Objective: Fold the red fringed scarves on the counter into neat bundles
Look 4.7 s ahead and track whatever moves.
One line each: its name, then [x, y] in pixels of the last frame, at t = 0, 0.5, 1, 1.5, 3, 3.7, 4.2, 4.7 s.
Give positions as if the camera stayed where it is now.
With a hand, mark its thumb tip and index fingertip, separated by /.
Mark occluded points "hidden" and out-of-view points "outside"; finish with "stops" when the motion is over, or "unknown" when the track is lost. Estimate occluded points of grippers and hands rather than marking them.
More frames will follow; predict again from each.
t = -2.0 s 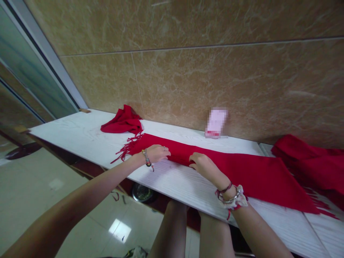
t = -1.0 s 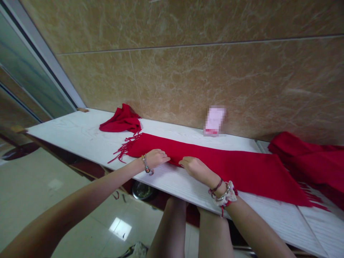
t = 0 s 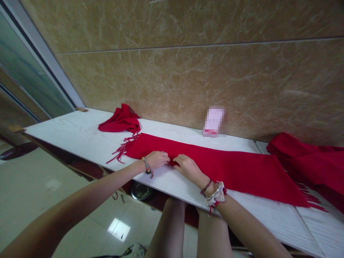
red fringed scarf: [214, 163] [213, 164] [212, 164] [212, 164] [209, 161] [202, 160] stops
left hand: [168, 161]/[168, 163] [169, 158]/[174, 158] [173, 151]/[174, 148] [174, 146]/[174, 147] [158, 159]/[164, 148] unknown
right hand: [175, 166]/[174, 164] [174, 169]/[174, 171] [174, 171]/[173, 173] [173, 172]/[173, 174] [178, 170]/[172, 167] [182, 171]/[176, 161] [196, 162]/[191, 154] [199, 154]/[199, 146]

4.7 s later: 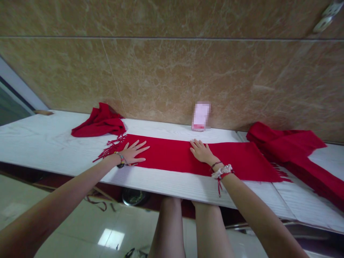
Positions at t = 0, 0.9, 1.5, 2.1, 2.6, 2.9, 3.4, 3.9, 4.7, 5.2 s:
left hand: [144, 160]/[149, 147] [119, 162]/[130, 158] [119, 153]/[126, 151] [119, 152]/[124, 152] [116, 155]/[124, 155] [116, 160]/[124, 159] [113, 168]/[122, 165] [111, 168]/[121, 166] [115, 165]/[123, 166] [113, 171]/[124, 167]
right hand: [190, 150]/[189, 143] [155, 166]/[150, 160] [142, 164]/[138, 152] [144, 160]/[140, 152] [147, 158]/[144, 158] [145, 161]/[144, 163] [139, 167]/[139, 167] [139, 168]/[138, 170] [141, 161]/[132, 158] [134, 165]/[128, 164]

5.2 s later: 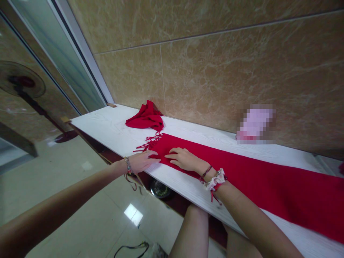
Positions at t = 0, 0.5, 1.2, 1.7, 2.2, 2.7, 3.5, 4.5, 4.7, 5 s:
red fringed scarf: [236, 176] [235, 175] [235, 173] [236, 173] [239, 176] [240, 175] [228, 171] [227, 169] [230, 170] [245, 170]
left hand: [151, 162]/[159, 161] [150, 164]/[159, 161] [150, 164]/[159, 162] [156, 160]/[160, 161] [166, 167]/[170, 156] [167, 162]/[172, 155] [185, 155]/[182, 142] [216, 150]/[213, 148] [223, 144]/[219, 142] [247, 136]/[243, 132]
right hand: [170, 163]/[164, 159] [169, 157]/[163, 152] [169, 144]/[164, 138] [176, 144]/[173, 136] [194, 144]/[190, 138] [185, 168]/[181, 156] [208, 163]/[208, 150] [209, 179]/[208, 181] [218, 182]/[217, 184] [265, 192]/[255, 187]

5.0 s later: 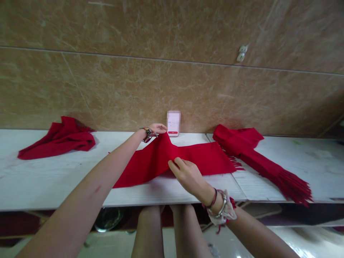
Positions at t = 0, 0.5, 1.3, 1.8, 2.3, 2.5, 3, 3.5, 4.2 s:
red fringed scarf: [168, 158] [206, 157] [198, 159] [170, 150] [170, 150] [169, 150] [170, 151] [171, 153] [183, 152]
left hand: [167, 133]/[166, 131] [214, 132]/[214, 130] [204, 171]/[203, 154] [161, 167]/[166, 149] [152, 162]/[165, 153] [149, 162]/[166, 155] [164, 152]/[166, 145] [168, 151]/[164, 143] [154, 149]/[156, 145]
right hand: [173, 167]/[170, 166] [238, 160]/[227, 159] [228, 168]/[216, 161] [189, 156]/[183, 152] [187, 154]/[181, 152] [187, 154]/[181, 153] [180, 142]/[177, 138] [185, 145]/[183, 140] [197, 144]/[193, 139]

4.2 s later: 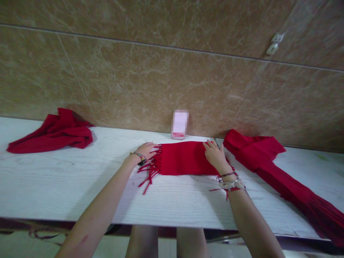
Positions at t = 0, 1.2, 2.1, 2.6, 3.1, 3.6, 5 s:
left hand: [156, 152]/[158, 147] [142, 150]/[143, 153] [156, 155]/[157, 155] [151, 151]/[152, 151] [149, 148]/[151, 146] [151, 145]/[153, 145] [134, 154]/[137, 159]
right hand: [205, 151]/[201, 144] [185, 157]/[183, 150] unknown

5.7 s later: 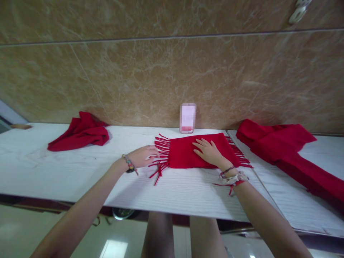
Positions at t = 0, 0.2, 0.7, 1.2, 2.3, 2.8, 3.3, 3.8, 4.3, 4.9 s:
red fringed scarf: [198, 152] [198, 151] [199, 152] [197, 152] [197, 151] [207, 149] [209, 151] [206, 151] [208, 151] [172, 154]
left hand: [152, 158]/[158, 160] [159, 167]/[165, 168] [160, 169]/[167, 171] [147, 157]/[156, 157] [176, 139]/[174, 137] [217, 121]/[214, 123] [206, 148]/[204, 136] [205, 156]/[200, 138] [206, 157]/[199, 139] [165, 159]/[167, 141]
right hand: [195, 150]/[191, 144] [195, 150]/[191, 144] [195, 150]/[191, 144] [195, 150]/[192, 143] [174, 162]/[174, 163] [228, 159]/[226, 146] [239, 153]/[236, 144] [207, 146]/[204, 139] [227, 150]/[222, 142] [180, 166]/[180, 160]

